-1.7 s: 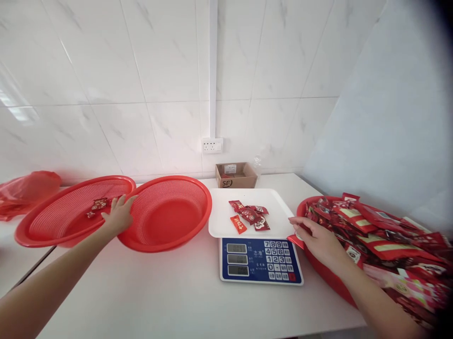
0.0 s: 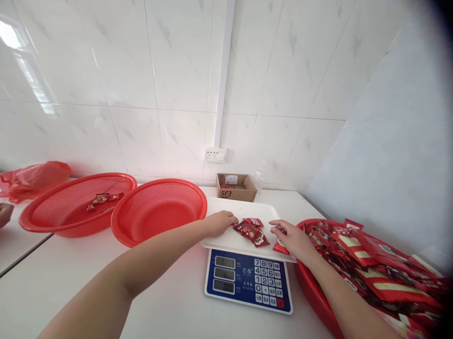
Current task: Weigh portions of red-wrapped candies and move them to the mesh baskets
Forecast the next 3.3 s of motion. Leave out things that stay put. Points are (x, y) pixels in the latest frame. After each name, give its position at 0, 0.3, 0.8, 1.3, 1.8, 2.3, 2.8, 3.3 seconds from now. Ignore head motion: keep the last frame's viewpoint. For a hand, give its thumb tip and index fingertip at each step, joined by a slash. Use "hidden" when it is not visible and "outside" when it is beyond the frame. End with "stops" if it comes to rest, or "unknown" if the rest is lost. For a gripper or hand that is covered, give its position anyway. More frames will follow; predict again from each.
bunch of dark red candies: (251, 231) (251, 231) (251, 231) (250, 225) (217, 225) (180, 225) stops
bright red candy packet: (281, 249) (281, 248) (281, 247) (282, 246) (269, 233) (265, 229) (239, 220) hidden
left hand: (230, 226)/(238, 224) (212, 202)/(216, 200) (232, 227)/(232, 209) (257, 233)/(256, 228) (199, 210)/(196, 200) (265, 246)/(268, 239) (237, 234)/(241, 233) (258, 239)/(261, 220)
right hand: (273, 227)/(268, 225) (273, 228)/(268, 225) (273, 226)/(269, 223) (275, 226)/(271, 222) (274, 220)/(271, 217) (316, 218)/(312, 209) (312, 248)/(308, 228) (334, 218)/(329, 207)

